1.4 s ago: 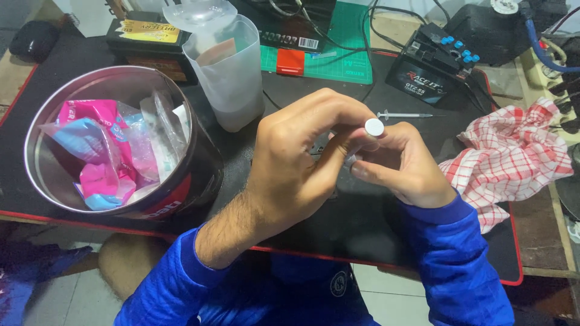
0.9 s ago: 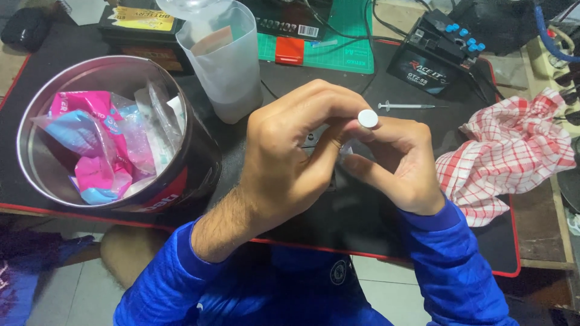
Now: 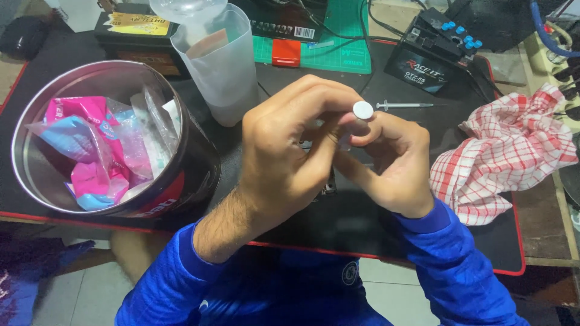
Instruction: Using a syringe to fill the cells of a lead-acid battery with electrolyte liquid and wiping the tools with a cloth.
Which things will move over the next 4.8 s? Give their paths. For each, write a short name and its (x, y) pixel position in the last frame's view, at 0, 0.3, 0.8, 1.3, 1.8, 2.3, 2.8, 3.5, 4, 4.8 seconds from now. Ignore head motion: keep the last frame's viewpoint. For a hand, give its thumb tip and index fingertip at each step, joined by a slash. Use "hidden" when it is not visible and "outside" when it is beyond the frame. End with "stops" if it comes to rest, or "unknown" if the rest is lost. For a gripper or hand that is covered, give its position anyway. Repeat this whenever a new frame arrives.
large clear syringe with white plunger: (350, 132) (350, 136) (349, 139) (346, 138) (351, 136) (347, 137) (350, 140) (345, 138) (353, 142) (343, 142)
left hand: (345, 112)/(362, 112) (345, 117)/(362, 118) (347, 117)/(361, 121) (338, 115)/(358, 118) (346, 116)/(363, 115) (345, 116)/(360, 117) (341, 121)/(361, 120) (339, 117)/(358, 119) (347, 123)/(366, 122) (343, 122)/(356, 124)
right hand: (334, 155)/(358, 153) (344, 149)/(339, 132) (346, 149)/(326, 140) (346, 153)/(328, 136) (328, 157)/(334, 145) (344, 152)/(335, 136) (330, 158)/(330, 148) (342, 154)/(330, 135) (330, 157)/(333, 145) (334, 159)/(329, 139)

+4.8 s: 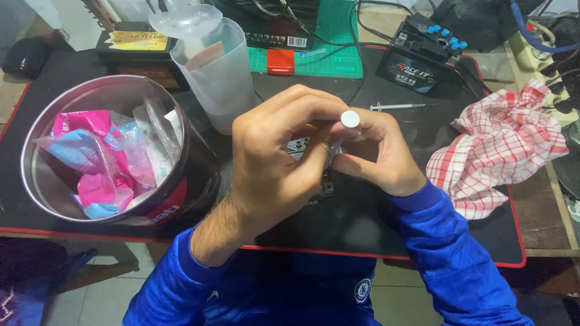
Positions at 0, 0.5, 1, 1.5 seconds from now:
right hand: (331, 158)/(325, 140) (339, 151)/(352, 143) (347, 145)/(355, 155) (340, 155)/(330, 135)

